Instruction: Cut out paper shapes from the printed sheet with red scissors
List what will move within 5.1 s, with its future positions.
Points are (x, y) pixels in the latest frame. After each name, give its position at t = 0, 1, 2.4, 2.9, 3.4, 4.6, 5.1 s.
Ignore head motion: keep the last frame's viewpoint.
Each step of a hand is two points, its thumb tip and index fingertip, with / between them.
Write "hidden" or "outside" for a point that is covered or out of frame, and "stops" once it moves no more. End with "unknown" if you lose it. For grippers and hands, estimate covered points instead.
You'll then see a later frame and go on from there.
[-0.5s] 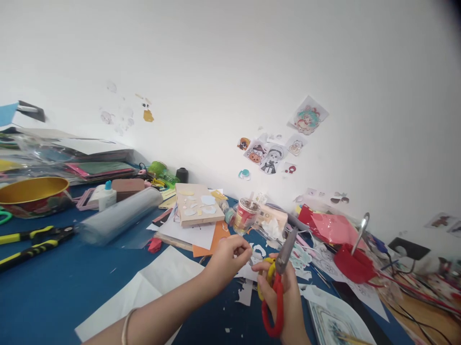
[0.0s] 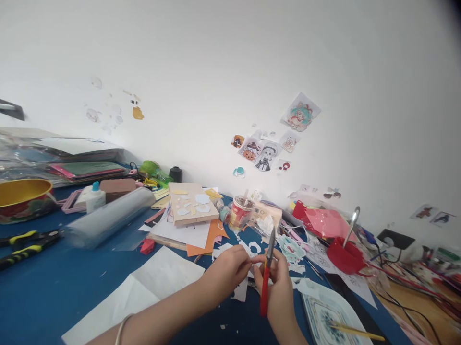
red and yellow scissors: (267, 267) (304, 252) (299, 240) (301, 239) (276, 247) hidden hidden
small white paper piece: hidden hidden hidden hidden (237, 234) (246, 248) (245, 241)
left hand: (248, 262)/(249, 275) (243, 258)/(245, 270) (237, 247)/(238, 258) (235, 246)/(239, 243) (242, 240)/(236, 231) (248, 247)/(240, 260) (247, 241)/(237, 253)
right hand: (254, 264)/(265, 252) (296, 249)/(303, 241) (296, 238)/(298, 236) (298, 235)/(300, 233) (262, 240)/(270, 233) unknown

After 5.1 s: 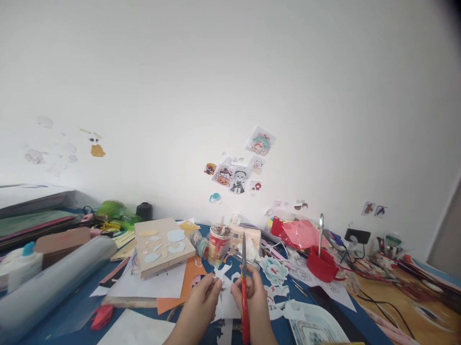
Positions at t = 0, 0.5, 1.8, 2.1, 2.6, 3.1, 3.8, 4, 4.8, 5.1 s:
red and yellow scissors: hidden (226, 297) (223, 307) (224, 307) (225, 307) (225, 309) (225, 309) (226, 308) (229, 303) (228, 303)
small white paper piece: (224, 277) (199, 252) (204, 256) (206, 262) (207, 264) (208, 265) (210, 265) (211, 266) (214, 265) (215, 267)
left hand: (226, 276)/(218, 293) (198, 255)/(196, 275) (202, 263)/(200, 281) (206, 267)/(203, 286) (205, 269)/(203, 287) (207, 269)/(204, 288) (208, 270)/(204, 289) (210, 271)/(207, 289) (216, 273)/(215, 283) (217, 274)/(216, 287)

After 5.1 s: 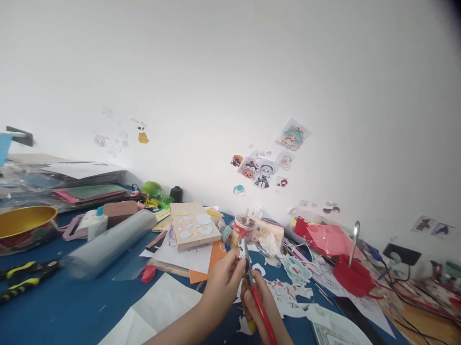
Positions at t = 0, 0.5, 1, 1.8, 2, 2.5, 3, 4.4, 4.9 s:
left hand: (244, 259)/(243, 271) (238, 260)/(236, 270) (240, 262)/(240, 272) (234, 261)/(233, 268) (234, 260)/(232, 267) (235, 257)/(234, 267) (234, 259)/(235, 268) (240, 260)/(237, 270) (242, 259)/(240, 271)

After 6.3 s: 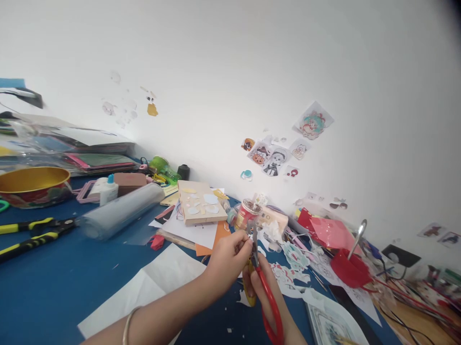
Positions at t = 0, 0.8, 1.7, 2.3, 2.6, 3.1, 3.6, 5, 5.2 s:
right hand: (254, 270)/(244, 258) (254, 271)/(244, 259) (252, 271)/(243, 258) (248, 259)/(243, 255) (248, 268)/(246, 257) (252, 268)/(245, 258) unknown

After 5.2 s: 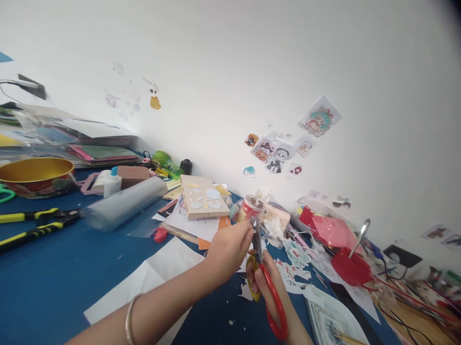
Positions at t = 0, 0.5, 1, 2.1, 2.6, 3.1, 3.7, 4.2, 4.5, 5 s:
small white paper piece: (253, 228) (250, 219) (251, 225) (255, 230) (252, 228) (252, 229) (251, 229) (247, 222) stops

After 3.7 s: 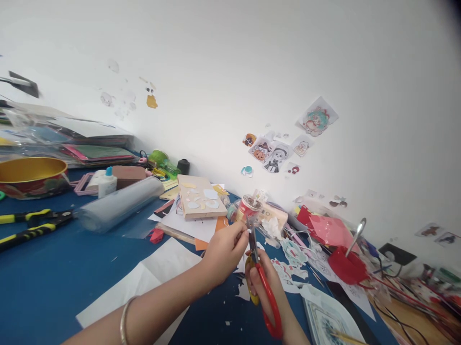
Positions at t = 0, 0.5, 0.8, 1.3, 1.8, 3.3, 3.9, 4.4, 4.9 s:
small white paper piece: (249, 229) (245, 222) (245, 222) (245, 219) stops

